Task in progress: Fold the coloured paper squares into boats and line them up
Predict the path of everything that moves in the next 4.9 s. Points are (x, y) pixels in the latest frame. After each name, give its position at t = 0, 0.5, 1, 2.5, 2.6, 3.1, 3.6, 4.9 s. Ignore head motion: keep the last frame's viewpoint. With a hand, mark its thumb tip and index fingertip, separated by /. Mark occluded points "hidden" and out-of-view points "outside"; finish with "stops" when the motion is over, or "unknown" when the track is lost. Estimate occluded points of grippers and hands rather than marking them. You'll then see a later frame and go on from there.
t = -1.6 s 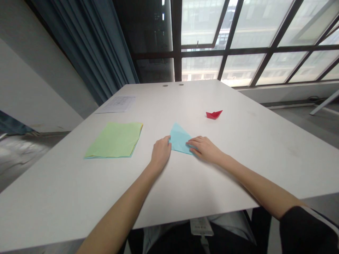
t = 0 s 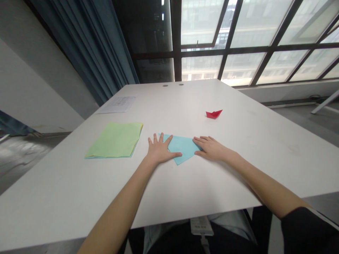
light blue paper square: (182, 147) (182, 148) (189, 141) (187, 143) (188, 141) (188, 143) (190, 148) (187, 149)
left hand: (181, 155)/(171, 135) (179, 154)/(171, 135) (173, 139)/(167, 133) (165, 142)/(165, 136) (163, 141)/(164, 136) (160, 140)/(164, 139) (162, 141)/(166, 142) (173, 145)/(166, 138)
right hand: (195, 153)/(192, 140) (195, 154)/(190, 152) (205, 131)/(204, 131) (208, 137)/(205, 130) (208, 137)/(205, 129) (211, 135)/(208, 135) (214, 136)/(205, 137) (197, 145)/(194, 139)

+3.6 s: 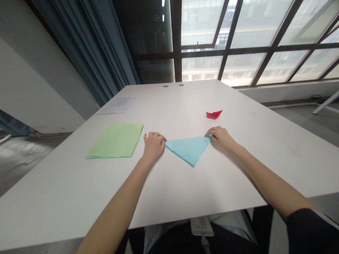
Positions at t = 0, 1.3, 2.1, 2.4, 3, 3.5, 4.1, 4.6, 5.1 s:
light blue paper square: (190, 148) (187, 149) (187, 137) (187, 137) (186, 136) (184, 138) (183, 139) (184, 140) (186, 140)
left hand: (162, 141)/(167, 142) (173, 145)/(166, 138) (181, 144)/(180, 147) (180, 144)/(178, 145) (178, 144)/(176, 145) (176, 144)/(174, 142) (173, 145)/(176, 145) stops
right hand: (214, 136)/(205, 137) (197, 145)/(194, 140) (201, 134)/(201, 135) (200, 140)/(200, 137) (200, 140)/(200, 136) (202, 138)/(199, 134) (199, 147)/(192, 144) (209, 146)/(201, 144) (216, 153)/(203, 145)

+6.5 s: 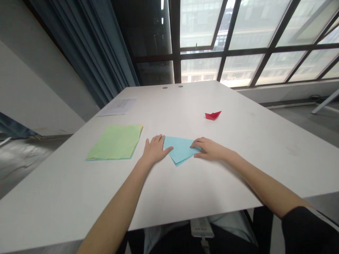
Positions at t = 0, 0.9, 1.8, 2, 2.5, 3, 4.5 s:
light blue paper square: (181, 148) (183, 149) (184, 139) (187, 140) (185, 142) (184, 144) (184, 147)
left hand: (172, 146)/(166, 136) (160, 133)/(158, 130) (171, 137)/(168, 127) (172, 141)/(174, 137) (174, 141)/(173, 135) (178, 140)/(176, 136) (172, 138)/(172, 139)
right hand: (195, 157)/(191, 148) (198, 140)/(195, 141) (200, 134)/(197, 132) (201, 133)/(198, 131) (198, 139)/(196, 133) (195, 138)/(193, 135) (196, 138)/(190, 143)

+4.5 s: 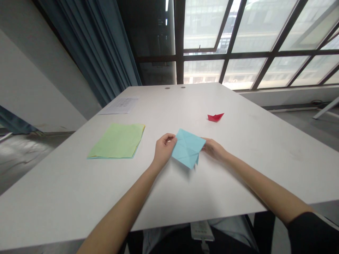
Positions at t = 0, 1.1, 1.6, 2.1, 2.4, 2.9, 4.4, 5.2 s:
light blue paper square: (188, 148) (185, 146) (195, 155) (189, 149) stops
left hand: (177, 139)/(176, 140) (180, 141)/(177, 140) (188, 158)/(192, 154) (189, 155)/(188, 147) (192, 158)/(187, 143) (190, 156)/(185, 143) (185, 153)/(187, 150) (179, 149)/(179, 145)
right hand: (201, 140)/(194, 145) (194, 150)/(198, 141) (199, 144)/(196, 142) (196, 150)/(191, 151) (194, 152)/(191, 149) (198, 149)/(197, 148) (195, 151)/(190, 149) (194, 156)/(190, 150)

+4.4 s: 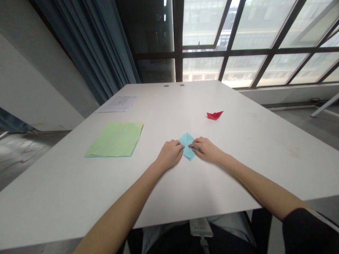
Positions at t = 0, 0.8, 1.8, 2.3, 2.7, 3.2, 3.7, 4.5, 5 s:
light blue paper square: (188, 146) (187, 146) (187, 145) (186, 145) (187, 138) (192, 129) (189, 141) (188, 146) (187, 147)
left hand: (183, 151)/(185, 148) (178, 148)/(178, 144) (177, 149)/(181, 150) (179, 145)/(176, 144) (181, 142)/(175, 139) (178, 141)/(172, 136) (177, 142)/(178, 141) (177, 148)/(176, 142) (175, 147)/(181, 144)
right hand: (193, 150)/(188, 148) (192, 155)/(189, 148) (192, 159)/(189, 158) (192, 159)/(189, 158) (192, 147)/(196, 139) (198, 137)/(201, 132) (198, 145)/(194, 145) (198, 145)/(196, 138) (204, 145)/(196, 147)

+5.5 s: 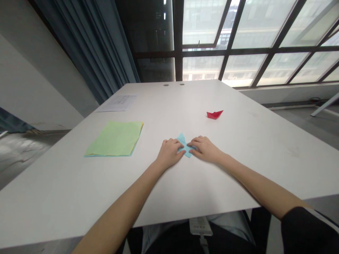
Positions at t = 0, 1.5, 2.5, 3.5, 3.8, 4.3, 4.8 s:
light blue paper square: (186, 147) (187, 147) (190, 142) (186, 146) (187, 146) (187, 147) (193, 150)
left hand: (185, 152)/(185, 149) (182, 147)/(182, 143) (188, 142)/(187, 139) (186, 145)/(184, 140) (185, 150)/(185, 142) (179, 144)/(181, 137) (186, 151)/(189, 142)
right hand: (190, 151)/(187, 146) (191, 158)/(188, 156) (190, 145)/(190, 142) (190, 150)/(185, 142) (193, 147)/(185, 140) (193, 142)/(192, 139) (194, 145)/(191, 139)

